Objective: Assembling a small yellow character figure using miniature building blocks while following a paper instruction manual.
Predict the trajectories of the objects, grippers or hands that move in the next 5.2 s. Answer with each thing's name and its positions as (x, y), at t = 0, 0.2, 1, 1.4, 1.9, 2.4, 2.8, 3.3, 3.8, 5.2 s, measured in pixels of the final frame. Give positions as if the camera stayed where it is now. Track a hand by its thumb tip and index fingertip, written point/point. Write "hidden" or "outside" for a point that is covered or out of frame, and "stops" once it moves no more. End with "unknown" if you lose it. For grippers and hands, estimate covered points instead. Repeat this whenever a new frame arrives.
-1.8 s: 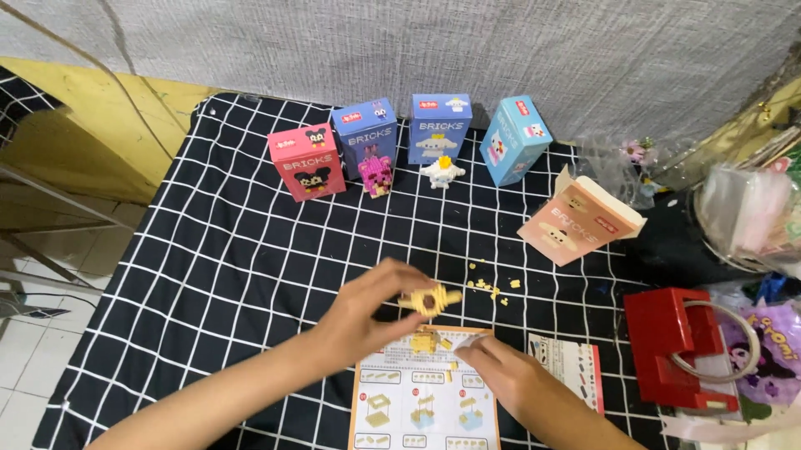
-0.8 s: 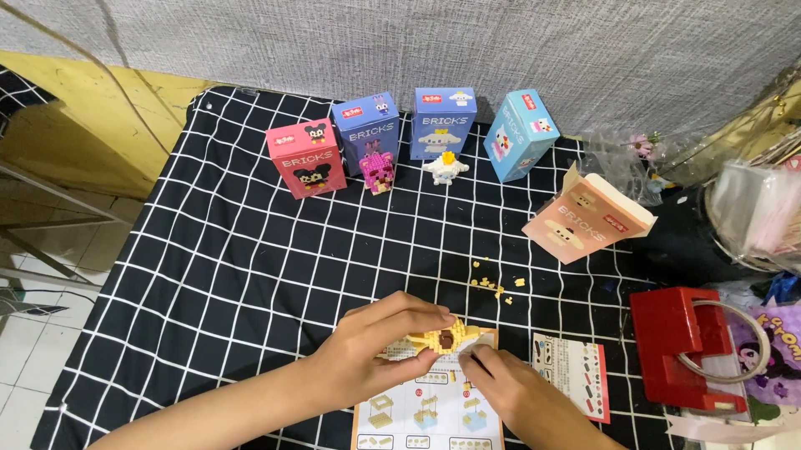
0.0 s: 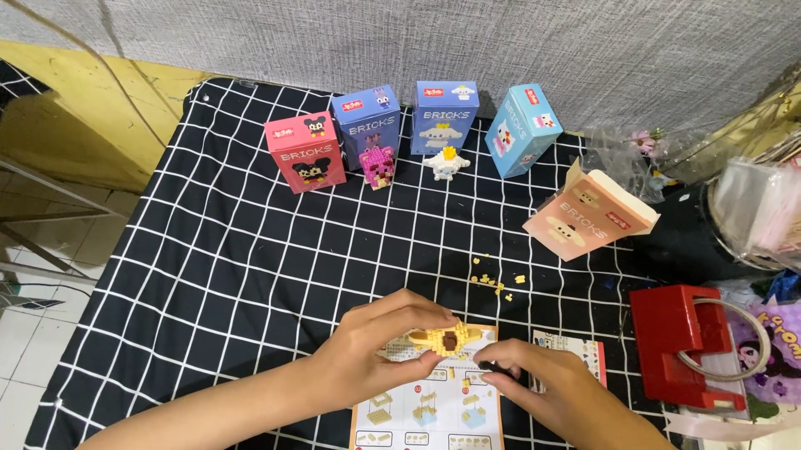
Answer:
yellow brick figure head with brown cap: (447, 339) (448, 340) (424, 286) (432, 299) (429, 301) stops
small gray brick separator tool: (489, 366) (496, 371) (506, 357) (493, 327) hidden hidden hidden hidden hidden hidden
left hand: (440, 356)/(455, 319) (443, 360)/(454, 320) (425, 304)/(432, 279) (426, 318)/(439, 296) (423, 314)/(434, 295) (423, 315)/(432, 297) (422, 316)/(431, 296) (423, 322)/(435, 293) (424, 320)/(428, 295) (425, 320)/(428, 295)
right hand: (492, 385)/(478, 362) (499, 390)/(482, 366) (512, 378)/(500, 342) (499, 345)/(492, 325) (462, 312)/(448, 306) (460, 312)/(445, 303) (458, 315)/(445, 308) (458, 320)/(451, 304) (465, 303)/(449, 297) (457, 308)/(440, 301)

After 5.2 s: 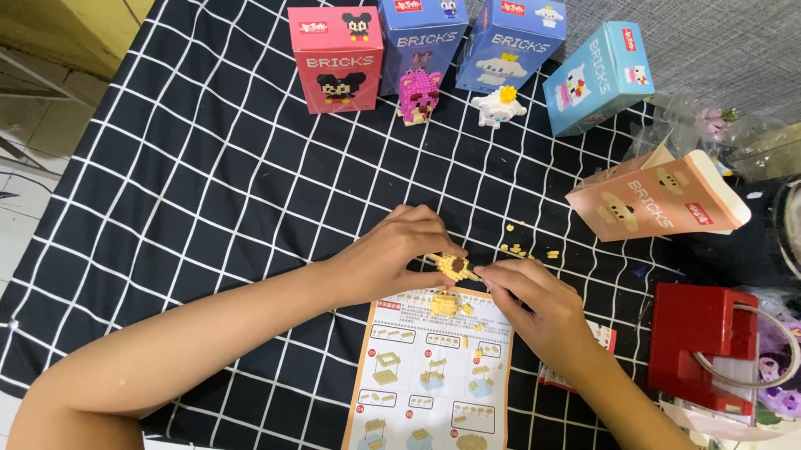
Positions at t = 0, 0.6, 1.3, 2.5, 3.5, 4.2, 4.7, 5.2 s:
left hand: (453, 287)/(459, 259) (451, 292)/(465, 266) (452, 291)/(465, 266) (453, 284)/(470, 248) (452, 293)/(469, 241) (450, 284)/(447, 254) (454, 303)/(465, 242) (441, 278)/(467, 252)
right hand: (492, 280)/(476, 270) (498, 306)/(475, 273) (492, 297)/(484, 274) (499, 282)/(491, 272) (490, 285)/(487, 272) (481, 299)/(488, 297) (503, 297)/(483, 276) (486, 310)/(483, 288)

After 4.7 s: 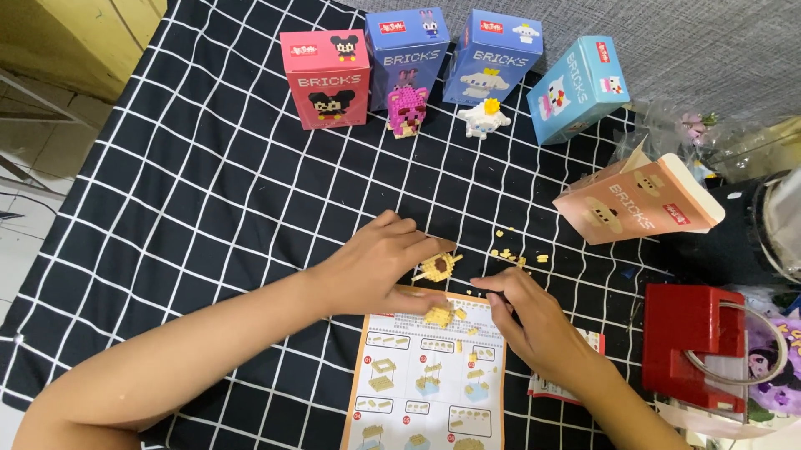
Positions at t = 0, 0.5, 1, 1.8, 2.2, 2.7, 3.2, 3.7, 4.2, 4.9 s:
left hand: (445, 307)/(454, 248) (432, 284)/(456, 258) (437, 286)/(452, 266) (441, 309)/(449, 268) (441, 307)/(449, 269) (442, 309)/(450, 268) (443, 303)/(452, 262) (443, 309)/(465, 249) (437, 285)/(441, 263) (436, 284)/(449, 261)
right hand: (494, 301)/(474, 281) (478, 315)/(474, 293) (470, 311)/(461, 294) (464, 311)/(458, 293) (460, 303)/(461, 291) (460, 304)/(455, 285) (484, 307)/(472, 291) (471, 297)/(459, 284) (491, 297)/(480, 285) (487, 286)/(477, 273)

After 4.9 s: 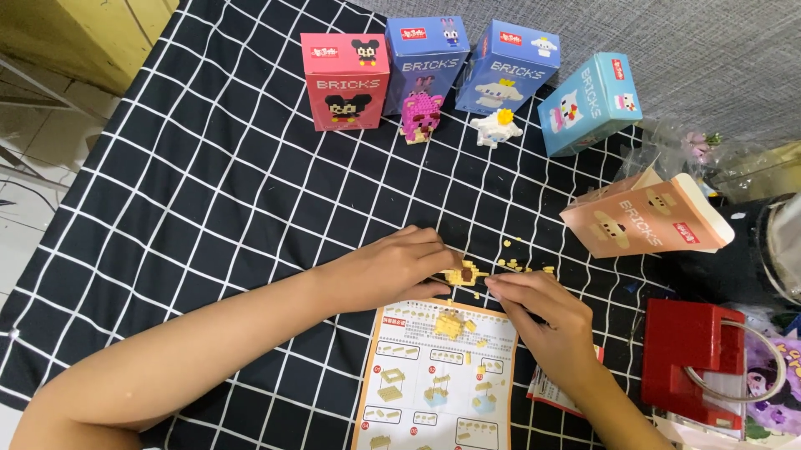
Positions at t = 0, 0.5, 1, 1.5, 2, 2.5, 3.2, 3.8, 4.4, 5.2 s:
left hand: (446, 293)/(459, 272) (449, 285)/(455, 275) (466, 292)/(471, 265) (468, 288)/(470, 267) (466, 287)/(472, 267) (464, 285)/(474, 265) (466, 289)/(473, 267) (464, 289)/(473, 267) (461, 283)/(470, 262) (458, 291)/(483, 265)
right hand: (497, 297)/(488, 285) (499, 300)/(487, 282) (497, 298)/(487, 282) (493, 296)/(488, 287) (497, 296)/(486, 285) (495, 298)/(485, 285) (495, 304)/(485, 286) (486, 295)/(484, 289) (500, 327)/(485, 311) (498, 364)/(496, 366)

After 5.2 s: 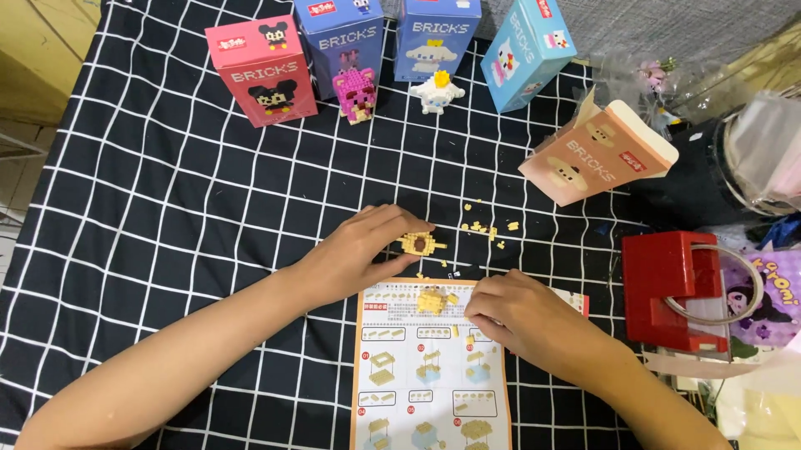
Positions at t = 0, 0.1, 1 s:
right hand: (473, 326)/(473, 328) (477, 329)/(479, 331) (441, 261)/(426, 266)

